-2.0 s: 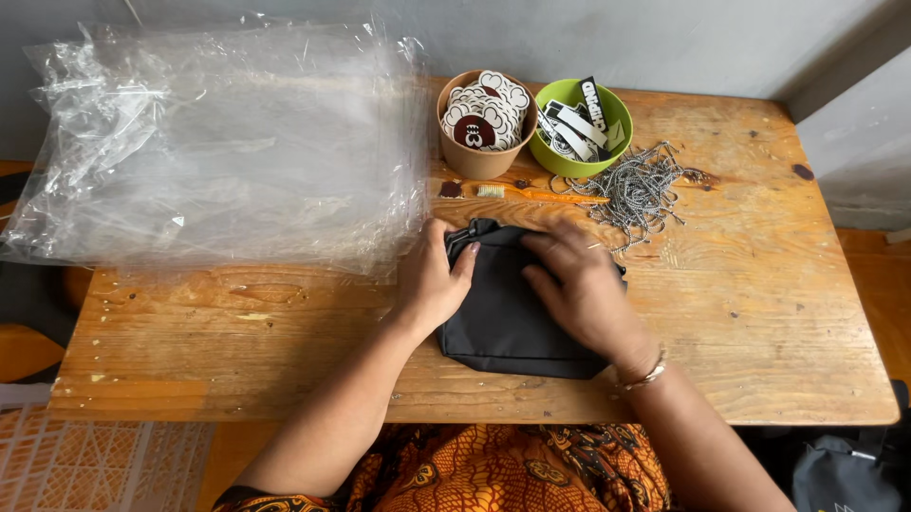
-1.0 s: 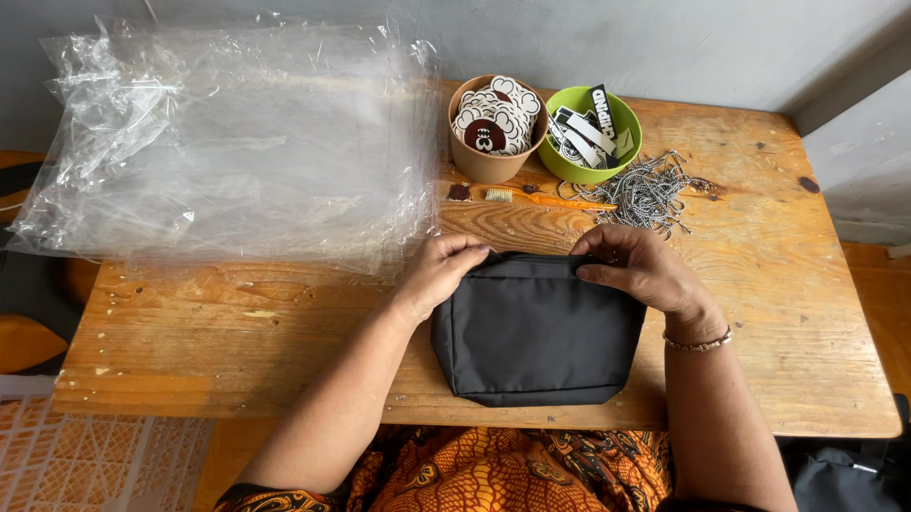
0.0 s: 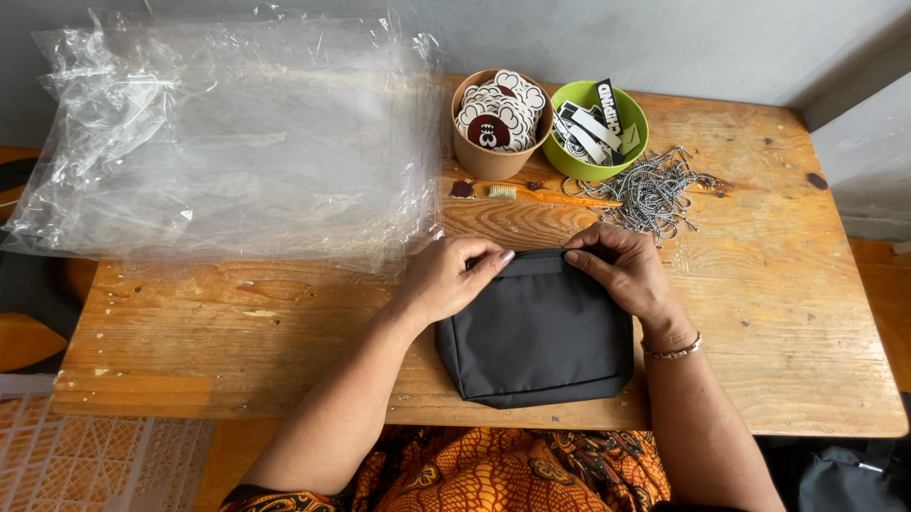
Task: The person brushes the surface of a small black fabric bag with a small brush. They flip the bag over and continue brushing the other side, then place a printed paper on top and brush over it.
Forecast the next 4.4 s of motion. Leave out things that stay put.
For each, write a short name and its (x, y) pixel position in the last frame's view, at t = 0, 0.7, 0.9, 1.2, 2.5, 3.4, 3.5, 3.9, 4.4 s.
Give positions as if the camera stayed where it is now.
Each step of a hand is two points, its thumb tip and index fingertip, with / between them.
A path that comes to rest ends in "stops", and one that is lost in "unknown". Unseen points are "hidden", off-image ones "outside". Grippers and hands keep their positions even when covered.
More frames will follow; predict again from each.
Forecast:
black fabric pouch with printed patch: (535, 327) (532, 325) (532, 328) (529, 334) (538, 296) (531, 281) (530, 281) (528, 280) (532, 273)
orange toothbrush: (552, 198) (552, 198) (552, 198) (552, 198) (542, 199) (531, 274) (549, 259) (526, 262) (534, 259)
left hand: (509, 257)/(509, 264) (495, 239)/(507, 233) (496, 259)/(505, 246) (501, 271)/(509, 273) (552, 319)/(538, 265) (531, 315)/(511, 219) (543, 318)/(514, 221) (540, 321)/(513, 225) (545, 315)/(516, 217)
right hand: (564, 257)/(567, 249) (530, 266)/(540, 260) (527, 269)/(536, 267) (518, 272)/(530, 271) (545, 205)/(545, 200) (539, 292)/(543, 285) (558, 284)/(559, 280) (533, 287)/(534, 283) (543, 282)/(544, 276)

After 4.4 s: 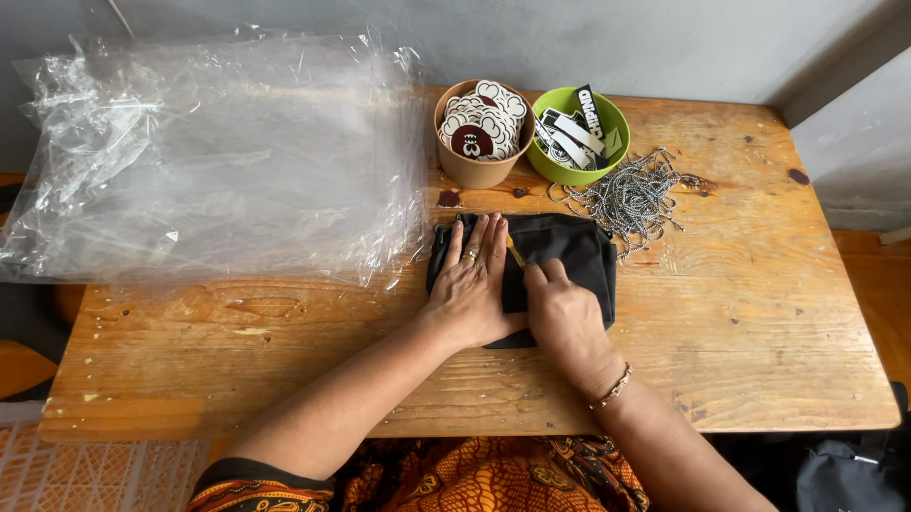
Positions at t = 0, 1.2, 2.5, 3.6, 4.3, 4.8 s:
orange toothbrush: (522, 265) (534, 289) (600, 258) (594, 281) (582, 256) (583, 254)
left hand: (536, 320)/(503, 224) (537, 281)/(505, 220) (520, 291)/(521, 243) (520, 301)/(520, 250) (523, 303)/(516, 237) (522, 306)/(503, 223)
right hand: (533, 287)/(534, 281) (549, 315)/(545, 315) (614, 277)/(616, 269) (609, 298)/(609, 286) (588, 278)/(594, 271) (593, 273)/(600, 270)

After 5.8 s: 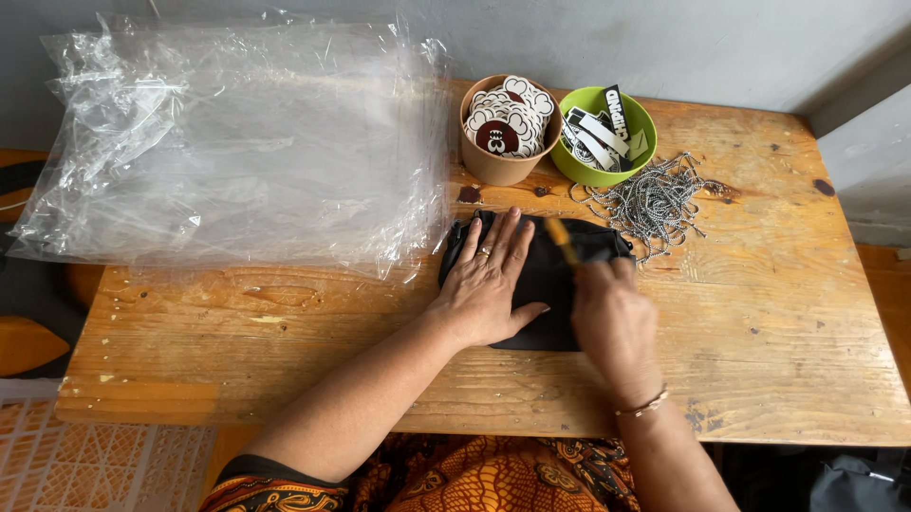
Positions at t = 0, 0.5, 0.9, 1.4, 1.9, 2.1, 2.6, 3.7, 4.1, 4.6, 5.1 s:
orange toothbrush: (571, 256) (605, 252) (609, 253) (615, 265) (571, 270) (538, 290) (561, 247) (558, 259) (559, 253) (539, 305) (541, 308)
left hand: (544, 311)/(531, 221) (553, 301)/(530, 232) (554, 302)/(529, 232) (554, 301)/(529, 231) (549, 276)/(526, 218) (553, 284)/(522, 227) (552, 309)/(522, 228) (553, 310)/(526, 204) (554, 311)/(524, 200) (555, 276)/(525, 196) (557, 279)/(533, 205)
right hand: (580, 282)/(583, 280) (608, 273)/(617, 271) (614, 277)/(621, 274) (621, 291)/(628, 285) (578, 297)/(585, 300) (545, 321)/(546, 314) (574, 269)/(571, 267) (572, 273)/(570, 264) (571, 271)/(571, 262) (552, 313)/(550, 304) (554, 314)/(547, 308)

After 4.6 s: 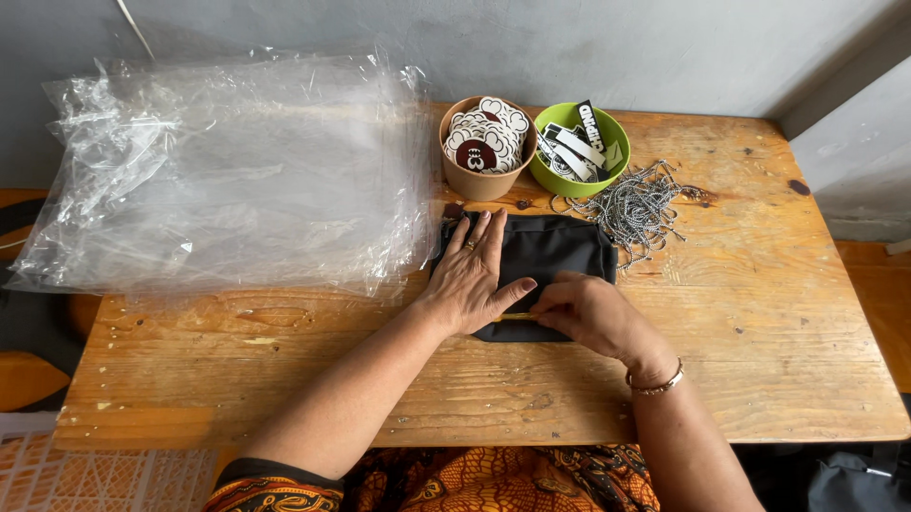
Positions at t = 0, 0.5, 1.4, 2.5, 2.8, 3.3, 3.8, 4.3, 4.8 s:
orange toothbrush: (524, 316) (527, 318) (581, 247) (515, 259) (590, 242) (606, 246) (585, 258) (602, 283) (599, 274)
left hand: (536, 286)/(504, 211) (538, 289)/(513, 219) (535, 312)/(507, 218) (530, 317)/(511, 213) (533, 322)/(514, 215) (536, 318)/(513, 231) (538, 315)/(518, 231) (533, 292)/(516, 239) (533, 298)/(513, 240)
right hand: (537, 323)/(534, 314) (539, 324)/(533, 319) (593, 268)/(601, 264) (520, 268)/(525, 267) (598, 256)/(610, 260) (617, 260)/(627, 255) (592, 273)/(601, 272) (614, 301)/(620, 295) (605, 295)/(612, 297)

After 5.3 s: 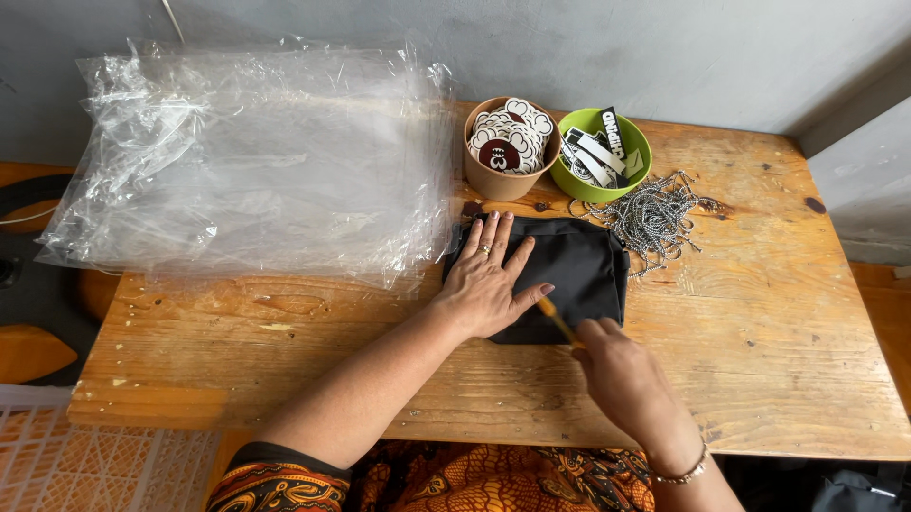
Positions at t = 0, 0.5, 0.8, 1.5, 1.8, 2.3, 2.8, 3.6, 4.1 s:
black fabric pouch with printed patch: (538, 279) (537, 278) (536, 280) (537, 283) (537, 284) (541, 284) (541, 282) (544, 311) (544, 310)
orange toothbrush: (567, 331) (621, 253) (508, 276) (542, 234) (543, 233) (600, 238) (630, 258) (586, 221) (562, 218)
left hand: (550, 287)/(533, 234) (554, 302)/(528, 237) (565, 318)/(565, 291) (563, 321)/(570, 272) (564, 319)/(571, 272) (566, 329)/(546, 248) (566, 332)/(517, 224) (567, 364)/(538, 244) (541, 286)/(517, 237)
right hand: (577, 353)/(586, 350) (640, 277)/(644, 272) (533, 285)/(524, 273) (556, 248)/(557, 240) (557, 245)/(559, 239) (612, 249)/(619, 247) (650, 275)/(655, 271) (592, 236)/(586, 221) (573, 230)/(573, 218)

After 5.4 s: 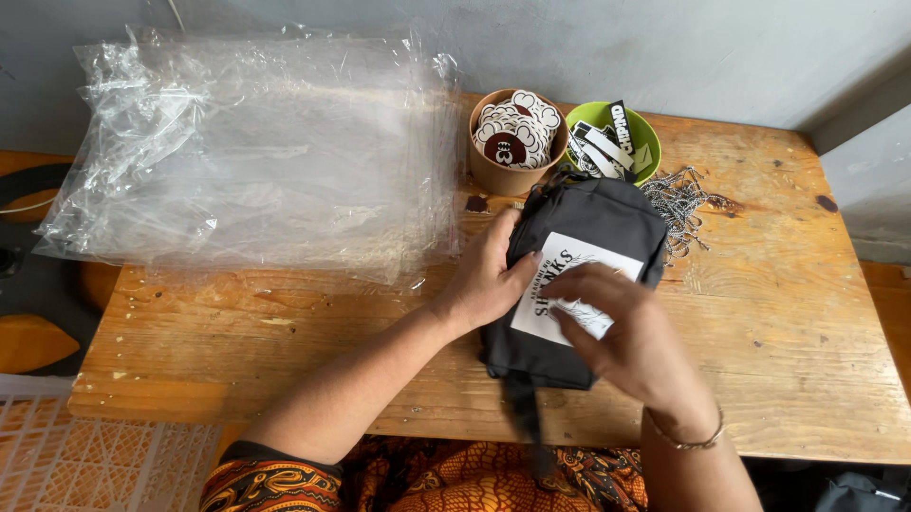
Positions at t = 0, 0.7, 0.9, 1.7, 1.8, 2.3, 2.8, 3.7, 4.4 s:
black fabric pouch with printed patch: (572, 279) (574, 270) (576, 262) (550, 293) (550, 290) (544, 296) (543, 294) (547, 284) (543, 280)
left hand: (538, 252)/(535, 235) (524, 254)/(510, 222) (507, 253)/(494, 196) (501, 231)/(500, 214) (500, 230)/(499, 215) (514, 240)/(497, 230) (512, 232)/(492, 229) (559, 290)/(543, 233) (545, 280)/(531, 239)
right hand: (549, 315)/(540, 297) (652, 218)/(655, 216) (660, 227)/(659, 236) (621, 261)/(619, 245) (614, 266)/(620, 242) (603, 263)/(608, 254) (597, 252)/(600, 243) (518, 334)/(518, 275) (534, 290)/(566, 246)

